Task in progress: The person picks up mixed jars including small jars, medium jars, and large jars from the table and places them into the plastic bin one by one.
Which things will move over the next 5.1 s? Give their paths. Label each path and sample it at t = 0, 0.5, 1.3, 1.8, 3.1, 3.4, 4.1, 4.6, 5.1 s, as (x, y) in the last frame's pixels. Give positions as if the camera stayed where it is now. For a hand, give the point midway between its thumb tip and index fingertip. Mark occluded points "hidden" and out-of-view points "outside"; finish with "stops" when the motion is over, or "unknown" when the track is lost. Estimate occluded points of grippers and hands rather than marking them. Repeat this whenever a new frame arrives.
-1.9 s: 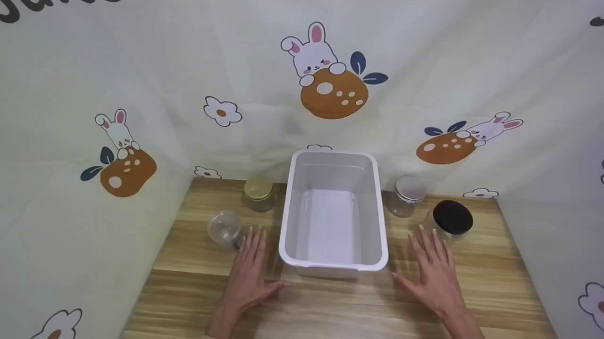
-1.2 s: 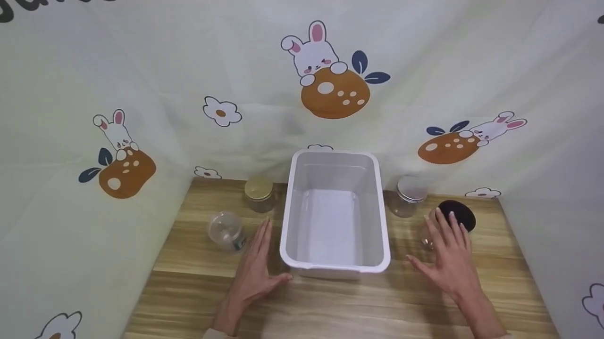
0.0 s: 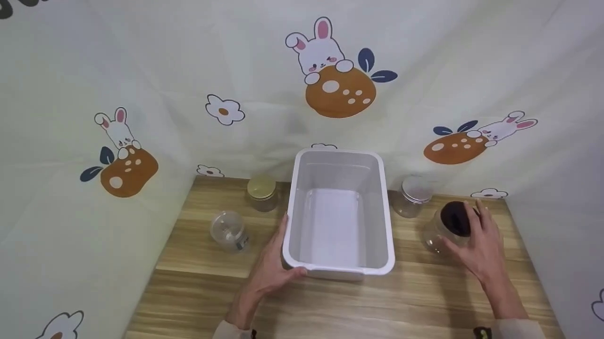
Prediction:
large clear jar with black lid: (449, 226) (450, 226) (452, 227) (453, 228) (447, 219) (441, 210) (426, 194) (413, 184) (394, 177)
right hand: (449, 224) (453, 222) (456, 225) (456, 225) (444, 214) (435, 207) (414, 195) (395, 185) (364, 179)

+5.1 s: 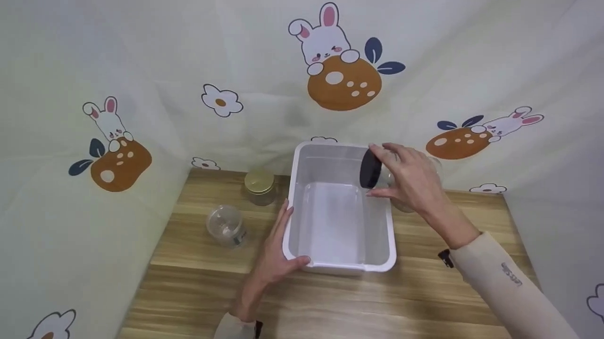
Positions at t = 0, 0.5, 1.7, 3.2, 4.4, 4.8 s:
large clear jar with black lid: (398, 173) (374, 173) (339, 163) (333, 182) (334, 186) (336, 188)
right hand: (366, 174) (338, 177) (303, 162) (304, 184) (299, 185) (299, 176)

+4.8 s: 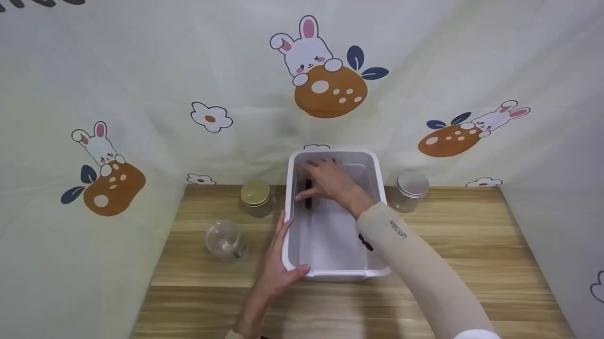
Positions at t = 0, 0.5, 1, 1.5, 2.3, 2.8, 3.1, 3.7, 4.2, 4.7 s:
right hand: (294, 185) (296, 182) (307, 171) (320, 172) (343, 174) (360, 178) (382, 181) (396, 182) (409, 186) (413, 188)

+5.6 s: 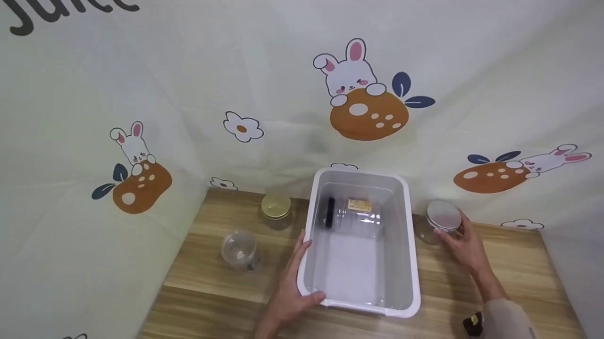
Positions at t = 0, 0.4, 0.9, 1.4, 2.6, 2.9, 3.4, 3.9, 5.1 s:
clear jar with silver lid: (438, 222) (438, 222) (438, 223) (441, 225) (448, 222) (448, 220) (447, 217) (446, 214) (433, 205)
right hand: (443, 222) (442, 221) (442, 222) (444, 223) (451, 221) (450, 217) (448, 212) (441, 213) (423, 203)

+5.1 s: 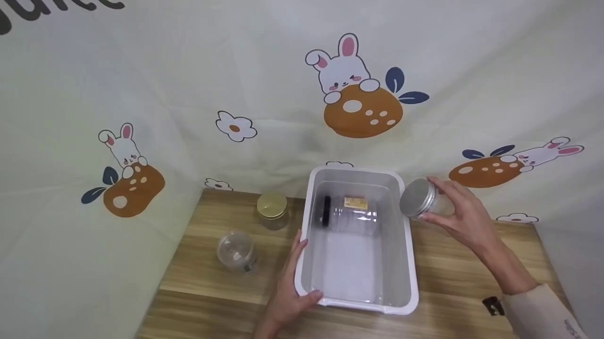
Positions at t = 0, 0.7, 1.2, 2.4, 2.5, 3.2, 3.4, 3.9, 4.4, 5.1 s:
clear jar with silver lid: (429, 202) (416, 200) (404, 204) (372, 208) (371, 211) (357, 235) (355, 239) (353, 249) (353, 252) (353, 259)
right hand: (419, 200) (403, 201) (389, 206) (349, 209) (348, 211) (329, 236) (328, 240) (325, 250) (325, 251) (327, 259)

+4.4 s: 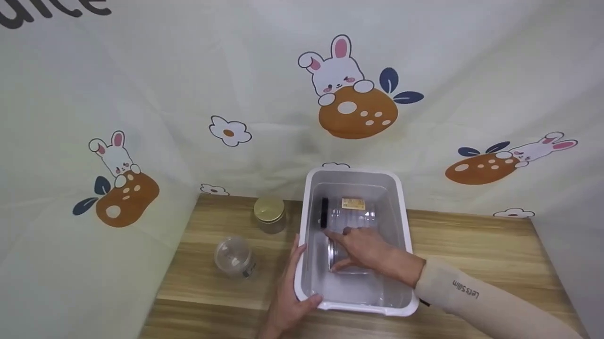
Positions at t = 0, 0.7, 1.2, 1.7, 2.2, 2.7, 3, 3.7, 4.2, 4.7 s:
clear jar with silver lid: (352, 253) (352, 260) (355, 265) stops
left hand: (311, 273) (311, 273) (310, 272) (309, 271) (304, 271) (302, 267) (294, 261) (285, 258) (270, 255) (263, 250)
right hand: (324, 254) (326, 262) (327, 266) (324, 264) (326, 254) (330, 252) (337, 246) (353, 237) (371, 229) (382, 226)

